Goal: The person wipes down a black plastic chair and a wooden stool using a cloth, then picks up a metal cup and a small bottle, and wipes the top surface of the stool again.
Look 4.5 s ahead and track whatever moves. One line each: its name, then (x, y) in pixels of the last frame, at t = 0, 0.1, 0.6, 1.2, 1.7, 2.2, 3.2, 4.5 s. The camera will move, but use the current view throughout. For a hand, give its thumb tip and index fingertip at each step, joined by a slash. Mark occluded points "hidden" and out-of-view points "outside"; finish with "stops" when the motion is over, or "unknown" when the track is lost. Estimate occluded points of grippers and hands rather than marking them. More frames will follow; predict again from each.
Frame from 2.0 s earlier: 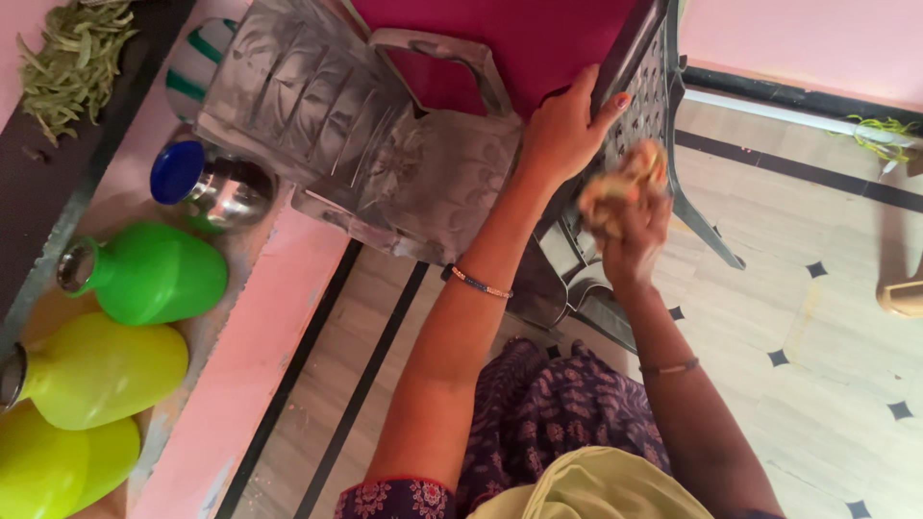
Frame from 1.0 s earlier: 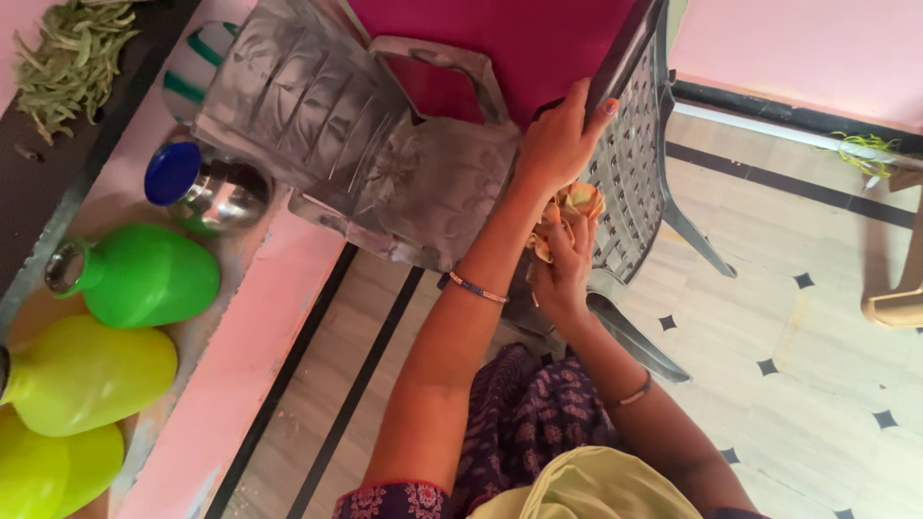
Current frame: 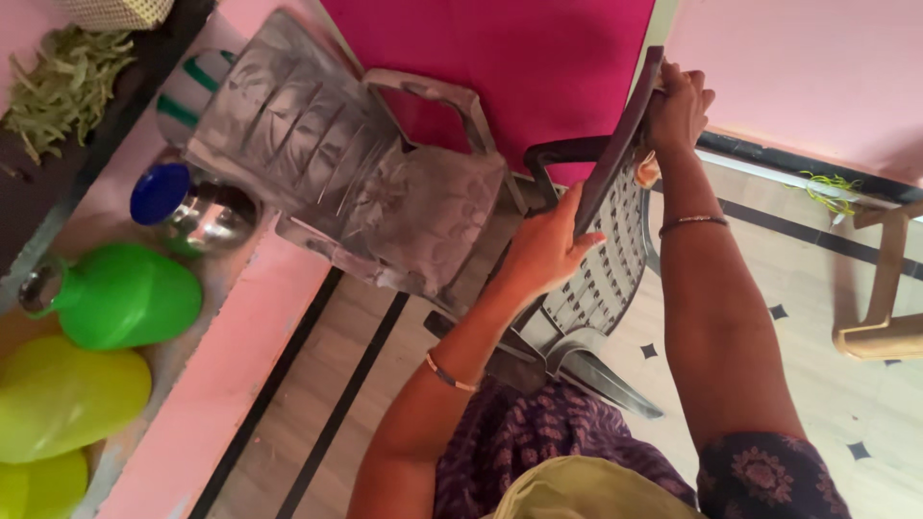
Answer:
orange patterned cloth: (648, 167) (643, 177) (632, 193) (610, 200) (654, 174) (684, 137) (634, 287) (607, 289)
black plastic chair: (584, 281) (583, 280) (577, 289) (564, 295) (575, 300) (578, 288) (588, 269) (587, 249)
left hand: (604, 240)/(575, 181) (596, 238)/(571, 182) (588, 237)/(564, 183) (587, 207)/(574, 166) (603, 240)/(585, 190) (609, 257)/(590, 195) (596, 204)/(577, 161) (587, 194)/(570, 153)
right hand: (661, 91)/(658, 65) (653, 110)/(655, 81) (647, 138)/(647, 105) (565, 251)/(567, 242) (610, 215)/(616, 204) (673, 150)/(691, 105) (642, 278)/(647, 264) (614, 257)/(617, 240)

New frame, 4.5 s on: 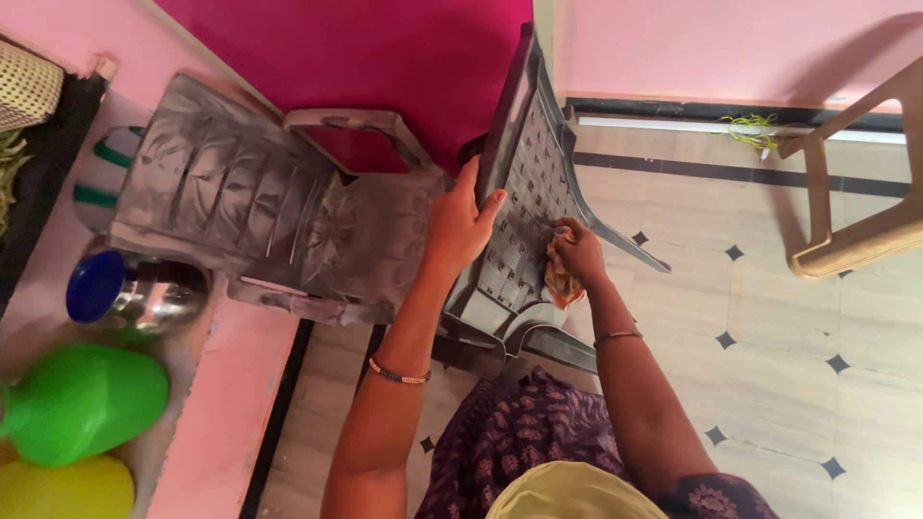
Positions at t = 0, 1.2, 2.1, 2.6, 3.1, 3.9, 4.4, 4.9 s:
orange patterned cloth: (561, 274) (571, 268) (579, 283) (626, 292) (611, 322) (738, 343) (848, 263) hidden
black plastic chair: (519, 245) (540, 250) (561, 251) (576, 282) (565, 309) (616, 289) (692, 239) (736, 177)
left hand: (504, 192)/(480, 157) (538, 191)/(521, 152) (567, 169)/(545, 130) (634, 168)/(592, 134) (603, 212)/(559, 193) (673, 173)/(619, 157) (760, 105)/(695, 97) (785, 89)/(715, 62)
right hand: (560, 242)/(560, 225) (568, 255)/(577, 224) (576, 261)/(591, 241) (640, 258)/(636, 245) (580, 355)/(605, 298) (651, 298)/(683, 262) (758, 224)/(784, 185) (825, 178)/(842, 127)

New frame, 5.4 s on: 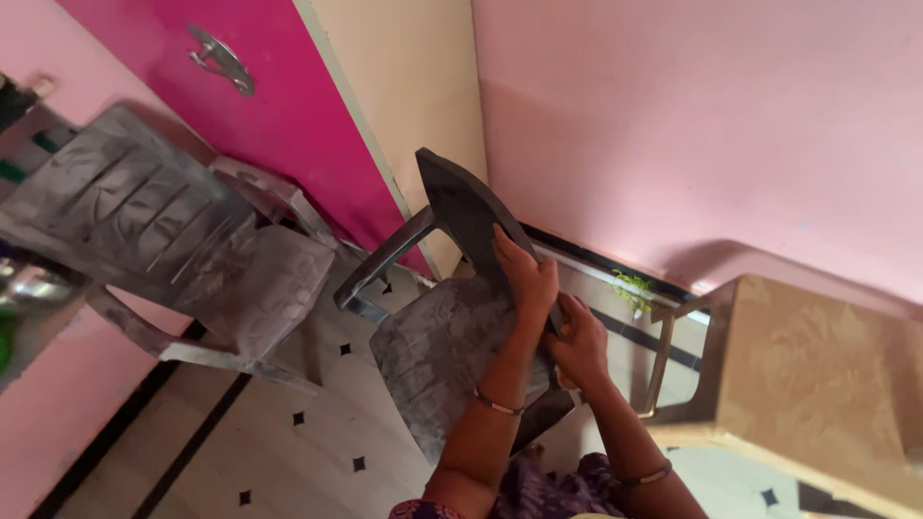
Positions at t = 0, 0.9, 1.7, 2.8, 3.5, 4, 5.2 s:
orange patterned cloth: hidden (666, 218) (714, 211) (860, 506) outside outside outside
black plastic chair: (469, 303) (525, 260) (539, 253) (522, 226) stops
left hand: (542, 259)/(495, 226) (600, 381)/(573, 355) (626, 335)/(600, 313) (811, 413)/(817, 376) outside outside outside
right hand: (544, 333)/(554, 295) (646, 188)/(644, 172) (715, 180)/(725, 171) outside outside outside outside

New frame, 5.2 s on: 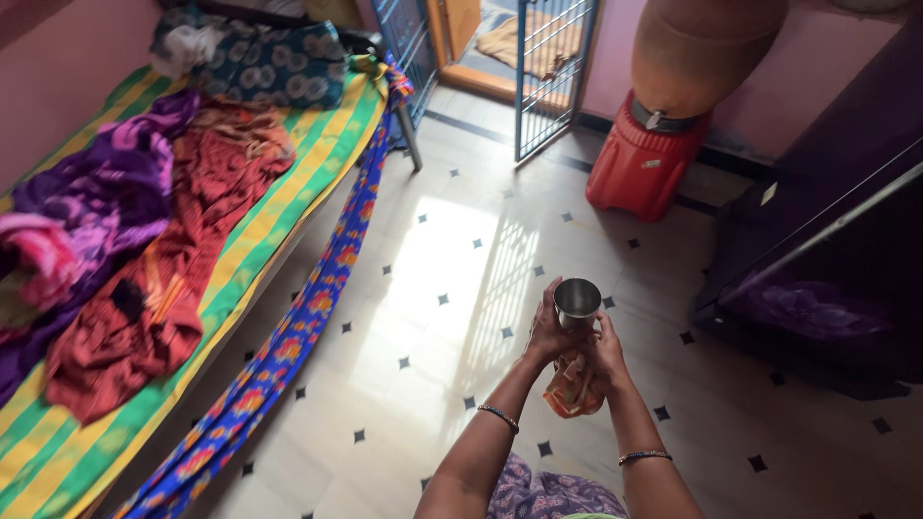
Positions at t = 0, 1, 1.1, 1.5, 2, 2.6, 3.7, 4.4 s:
orange patterned cloth: (574, 383) (652, 133) (661, 118) (699, 87) (695, 99) (699, 220) outside outside
steel cup: (577, 304) outside outside outside outside outside hidden hidden
left hand: (593, 334)/(558, 277) outside outside outside outside (689, 200)/(712, 219) (393, 485)/(390, 491) outside
right hand: (573, 333)/(588, 311) (670, 101)/(694, 101) (681, 89)/(702, 88) (723, 59)/(740, 63) (732, 84)/(748, 92) (688, 246)/(704, 260) outside outside

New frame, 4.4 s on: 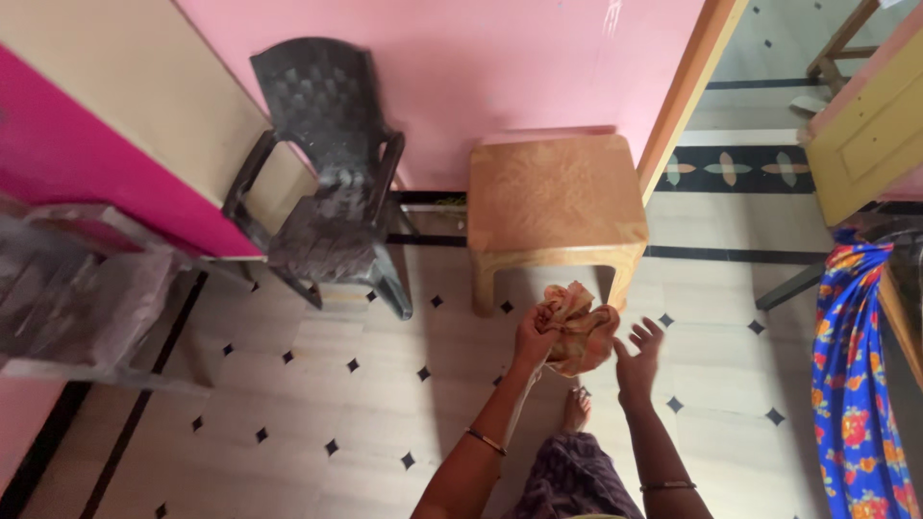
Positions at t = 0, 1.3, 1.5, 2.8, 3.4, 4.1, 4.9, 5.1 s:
orange patterned cloth: (577, 330) (605, 191) (606, 191) (583, 159) (494, 183) (611, 174) (498, 219) (486, 230)
left hand: (559, 325)/(554, 317) (507, 203)/(495, 193) (501, 203)/(479, 189) (506, 215)/(464, 217) (507, 210)/(469, 216) (505, 214)/(463, 214) (459, 218)/(454, 228) (458, 220)/(450, 226)
right hand: (612, 342)/(641, 319) (607, 202)/(635, 184) (597, 208)/(613, 180) (554, 162)/(567, 145) (481, 203)/(468, 184) (590, 173)/(598, 160) (476, 226)/(478, 211) (464, 246)/(461, 230)

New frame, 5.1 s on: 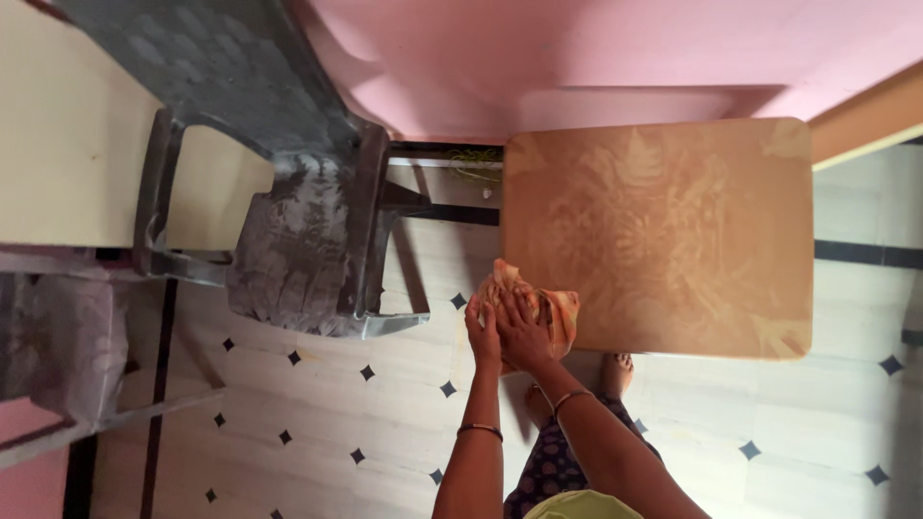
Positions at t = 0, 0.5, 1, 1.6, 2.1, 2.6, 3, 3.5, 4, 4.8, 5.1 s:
orange patterned cloth: (531, 308) (635, 308) (784, 310) (760, 340) (773, 251) (774, 200) (732, 181) (589, 174) (536, 179) (509, 307) (506, 336)
tan wooden-look stool: (656, 238) (656, 238) (656, 238) (652, 256) (639, 265) (646, 265) (645, 260) (646, 256) (646, 251) (646, 262) (646, 262)
left hand: (487, 303)/(475, 293) (577, 304)/(554, 286) (630, 283)/(609, 255) (672, 346)/(647, 281) (578, 272)/(504, 258) (590, 273)/(508, 259) (589, 270)/(511, 257) (576, 272)/(522, 266) (565, 281)/(534, 277) (469, 334)/(466, 332) (453, 341)/(451, 340)
right hand: (496, 338)/(492, 305) (597, 314)/(604, 285) (758, 291)/(797, 272) (780, 314)/(803, 320) (778, 214)/(830, 211) (774, 158)/(793, 155) (682, 153)/(687, 164) (545, 154)/(554, 134) (494, 208)/(491, 191) (470, 337)/(476, 324) (468, 371)/(460, 359)

